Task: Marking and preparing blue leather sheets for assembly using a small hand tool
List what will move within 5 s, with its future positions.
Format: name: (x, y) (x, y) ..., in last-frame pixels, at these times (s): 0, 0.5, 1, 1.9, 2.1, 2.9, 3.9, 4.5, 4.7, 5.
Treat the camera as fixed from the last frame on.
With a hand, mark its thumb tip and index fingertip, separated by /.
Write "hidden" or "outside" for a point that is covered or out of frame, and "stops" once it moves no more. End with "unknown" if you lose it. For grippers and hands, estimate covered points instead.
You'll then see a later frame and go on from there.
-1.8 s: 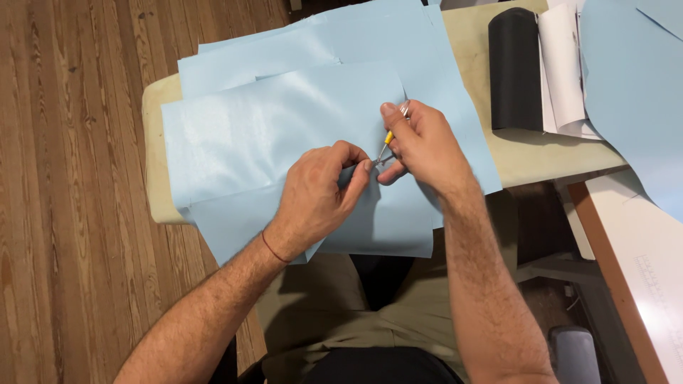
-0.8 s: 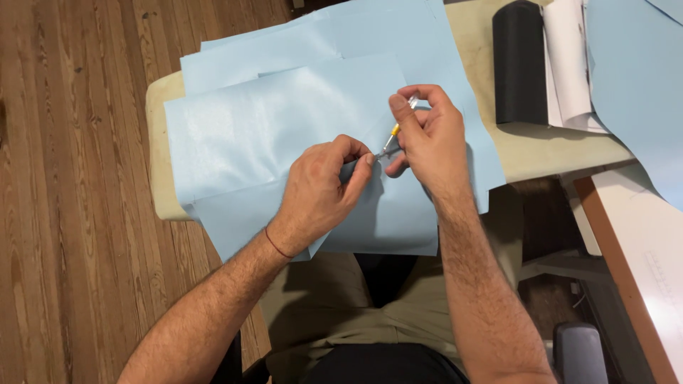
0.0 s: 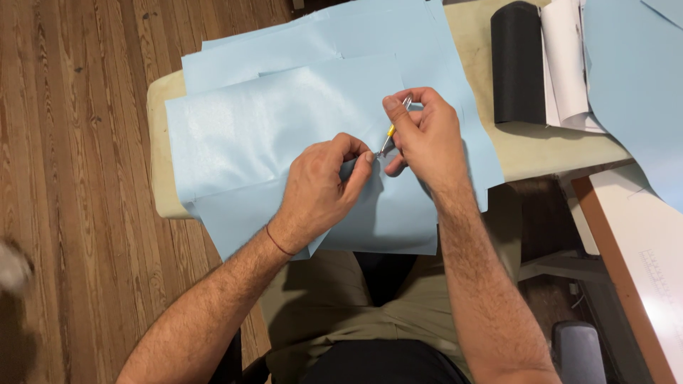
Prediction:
yellow and clear seam ripper: (392, 130) (391, 130) (386, 138) (394, 131) (391, 133) (385, 136) (394, 130) (439, 104) (414, 120) (409, 123)
right hand: (391, 99)/(395, 103) (389, 101)/(392, 105) (379, 111)/(382, 111) (392, 101)/(398, 106) (390, 101)/(394, 107) (379, 109)/(381, 112) (391, 96)/(395, 115) (447, 101)/(453, 105) (422, 122)/(426, 121) (422, 121)/(417, 117)

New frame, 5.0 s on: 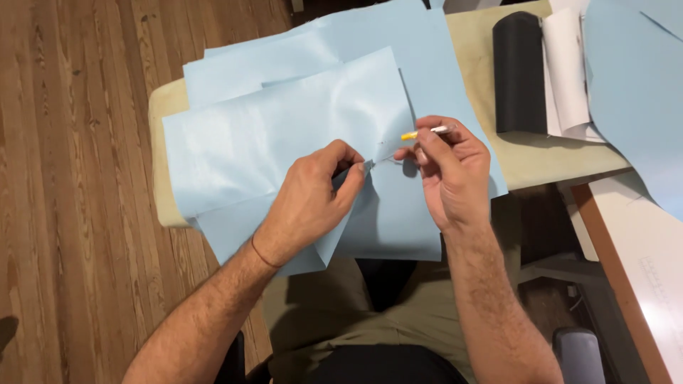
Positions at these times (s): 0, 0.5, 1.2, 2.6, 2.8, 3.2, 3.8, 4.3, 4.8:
yellow and clear seam ripper: (411, 135) (390, 143) (386, 143) (387, 146) (386, 151) (382, 150) (379, 152) (384, 145) (375, 146)
stitched light blue leather sheet: (315, 140) (315, 138) (314, 140) (313, 138) (312, 138) (310, 138) (308, 140) (305, 153) (300, 147)
left hand: (363, 167)/(359, 171) (358, 163)/(358, 172) (358, 163)/(358, 173) (355, 164)/(355, 174) (354, 163)/(354, 172) (350, 164)/(349, 174) (356, 170)/(346, 167) (340, 182)/(337, 187) (328, 176)/(332, 184)
right hand: (423, 133)/(418, 129) (393, 123)/(386, 126) (388, 119)/(401, 106) (394, 124)/(408, 117) (392, 129)/(405, 121) (389, 126)/(404, 118) (386, 125)/(402, 120) (394, 120)/(412, 108) (383, 125)/(398, 114)

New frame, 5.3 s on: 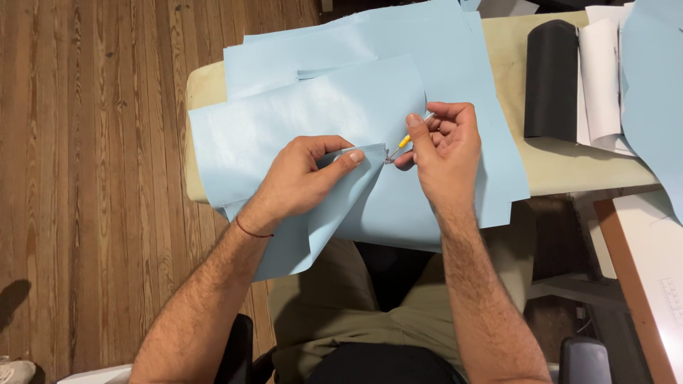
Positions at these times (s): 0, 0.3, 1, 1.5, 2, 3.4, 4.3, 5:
yellow and clear seam ripper: (406, 140) (403, 141) (429, 132) (401, 179) (384, 189) (376, 186) (441, 143) (409, 93)
stitched light blue leather sheet: (331, 129) (332, 128) (334, 138) (340, 133) (340, 130) (335, 126) (326, 124) (346, 125)
left hand: (360, 153)/(363, 160) (361, 149)/(362, 160) (361, 165)/(360, 166) (353, 156)/(352, 160) (355, 156)/(352, 166) (344, 146)/(345, 159) (334, 164)/(345, 145) (375, 149)/(362, 162)
right hand: (413, 117)/(429, 109) (411, 117)/(425, 111) (441, 113)/(453, 110) (395, 186)/(410, 191) (379, 192)/(379, 205) (371, 188)/(372, 205) (446, 144)/(450, 143) (413, 68)/(405, 75)

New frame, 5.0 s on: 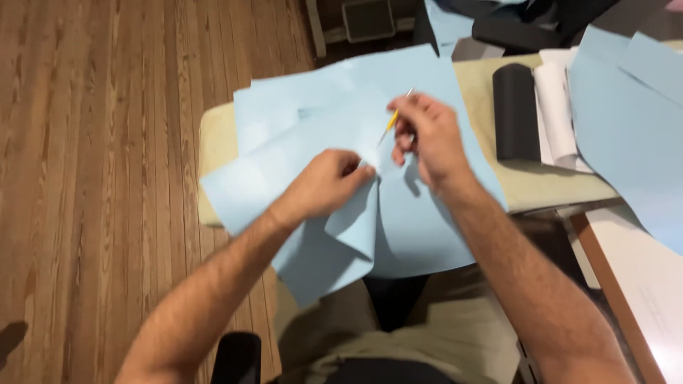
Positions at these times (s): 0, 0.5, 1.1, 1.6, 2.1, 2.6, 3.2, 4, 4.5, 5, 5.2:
yellow and clear seam ripper: (394, 118) (375, 144) (367, 152) (368, 156) (365, 157) (364, 157) (364, 162) (360, 167) (358, 161) (358, 160) (356, 167)
left hand: (368, 167)/(357, 179) (353, 172)/(345, 185) (350, 170)/(340, 183) (351, 168)/(342, 182) (351, 170)/(341, 183) (351, 172)/(343, 184) (349, 170)/(340, 181) (344, 169)/(333, 180) (341, 169)/(328, 179) stops
right hand: (396, 97)/(389, 104) (370, 130)/(382, 108) (361, 136)/(372, 118) (362, 140)/(373, 121) (358, 143)/(362, 126) (356, 141)/(358, 127) (353, 146)/(355, 132) (350, 151)/(355, 135) (351, 146)/(359, 132) (350, 146)/(360, 130) (346, 153)/(355, 135)

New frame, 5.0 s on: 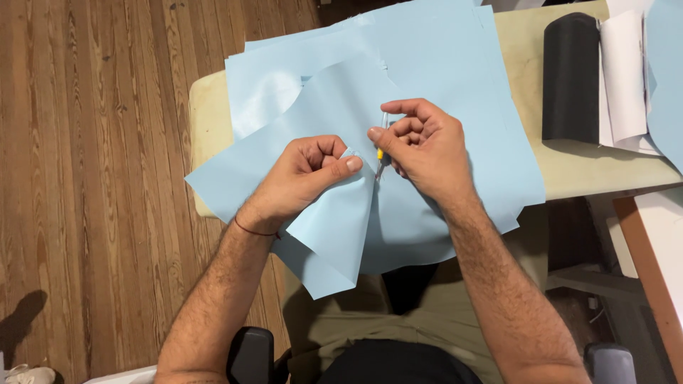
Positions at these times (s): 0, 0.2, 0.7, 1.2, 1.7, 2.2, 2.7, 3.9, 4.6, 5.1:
yellow and clear seam ripper: (381, 150) (377, 159) (378, 155) (377, 155) (375, 157) (387, 146) (465, 135) (405, 162) (396, 164) (391, 167)
stitched light blue leather sheet: (351, 146) (350, 146) (350, 145) (349, 146) (348, 147) (355, 158) (389, 174) (376, 178) (372, 178) (370, 177)
left hand: (359, 162)/(342, 175) (358, 161)/(341, 174) (357, 161)/(339, 174) (355, 161)/(337, 172) (350, 158)/(333, 169) (357, 140)/(341, 152) (395, 151)/(374, 138) (360, 153)/(353, 164) (347, 150)/(344, 164) (339, 144)/(341, 159)
right hand: (372, 134)/(384, 113) (367, 142)/(377, 119) (369, 138)/(382, 115) (368, 138)/(381, 114) (366, 141)/(381, 116) (388, 126)/(407, 108) (477, 115)/(501, 114) (400, 141)/(412, 123) (390, 147)/(405, 127) (384, 149)/(400, 130)

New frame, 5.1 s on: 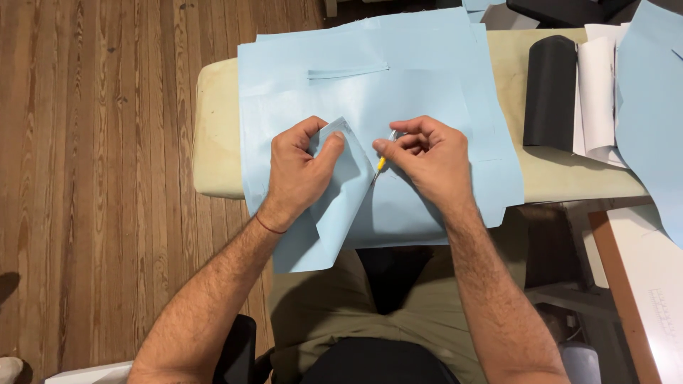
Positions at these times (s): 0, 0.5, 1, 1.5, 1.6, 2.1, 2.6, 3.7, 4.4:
yellow and clear seam ripper: (382, 161) (382, 156) (382, 160) (376, 173) (376, 171) (412, 135) (475, 156) (412, 169) (416, 162)
stitched light blue leather sheet: (362, 167) (361, 168) (362, 169) (357, 167) (357, 168) (361, 170) (389, 164) (373, 162) (381, 167)
left hand: (336, 134)/(336, 149) (332, 132)/(332, 147) (332, 134)/(332, 147) (327, 129)/(327, 143) (327, 130)/(328, 143) (308, 130)/(298, 142) (372, 112)/(354, 109) (352, 112)/(338, 91) (427, 119)/(426, 106)
right hand: (377, 143)/(393, 127) (376, 142)/(393, 124) (378, 147)/(391, 124) (370, 158)/(378, 139) (370, 155)/(380, 130) (425, 110)/(428, 116) (486, 140)/(485, 144) (421, 172)/(413, 164) (427, 163)/(416, 160)

